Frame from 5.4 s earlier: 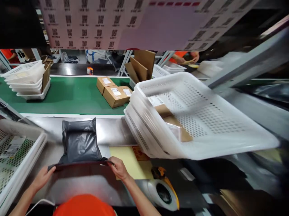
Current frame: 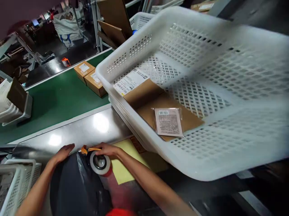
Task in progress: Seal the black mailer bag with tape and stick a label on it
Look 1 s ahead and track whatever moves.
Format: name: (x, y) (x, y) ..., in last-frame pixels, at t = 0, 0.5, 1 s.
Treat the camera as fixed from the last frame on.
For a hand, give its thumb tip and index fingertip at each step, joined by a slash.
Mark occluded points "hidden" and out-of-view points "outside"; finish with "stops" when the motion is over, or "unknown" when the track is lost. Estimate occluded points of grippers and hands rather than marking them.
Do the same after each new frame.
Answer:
black plastic mailer bag: (78, 186) (73, 193) (65, 195)
orange tape dispenser with tape roll: (98, 160) outside (100, 209)
left hand: (74, 149)/(73, 148) (71, 154)/(68, 157) (58, 192)/(55, 170)
right hand: (93, 154)/(89, 150) outside/(133, 207) (95, 203)/(94, 184)

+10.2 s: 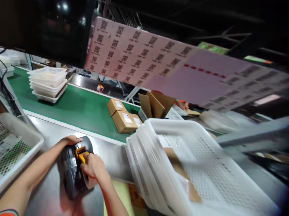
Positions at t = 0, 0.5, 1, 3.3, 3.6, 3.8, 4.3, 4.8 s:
black plastic mailer bag: (76, 167) (79, 160) (81, 153) hidden (82, 162) (79, 165) stops
orange tape dispenser with tape roll: (86, 168) (87, 163) (89, 158) hidden outside stops
yellow sticker backing sheet: (121, 198) (121, 198) (121, 198) (121, 198) (120, 204) (117, 206) outside outside
red and yellow fragile sticker: (136, 197) (136, 197) (136, 197) (136, 197) (136, 197) (136, 197) (136, 197) outside

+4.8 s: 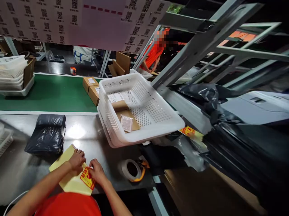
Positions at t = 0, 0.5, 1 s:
yellow sticker backing sheet: (73, 173) (77, 173) (79, 178)
red and yellow fragile sticker: (88, 178) (89, 169) (93, 171)
left hand: (83, 170)/(85, 164) (86, 162)/(88, 160) (84, 161)/(86, 162)
right hand: (91, 171)/(89, 167) (95, 158)/(92, 156) (96, 166)/(96, 167)

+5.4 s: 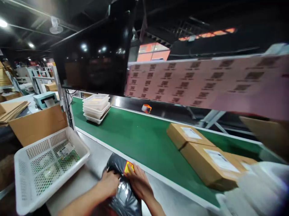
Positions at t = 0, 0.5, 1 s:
black plastic mailer bag: (123, 186) (116, 181) (110, 191)
left hand: (116, 190)/(123, 189) (63, 152)/(63, 150) (65, 144)/(65, 147)
right hand: (131, 174)/(126, 168) (114, 186)/(113, 176) (92, 203)/(92, 194)

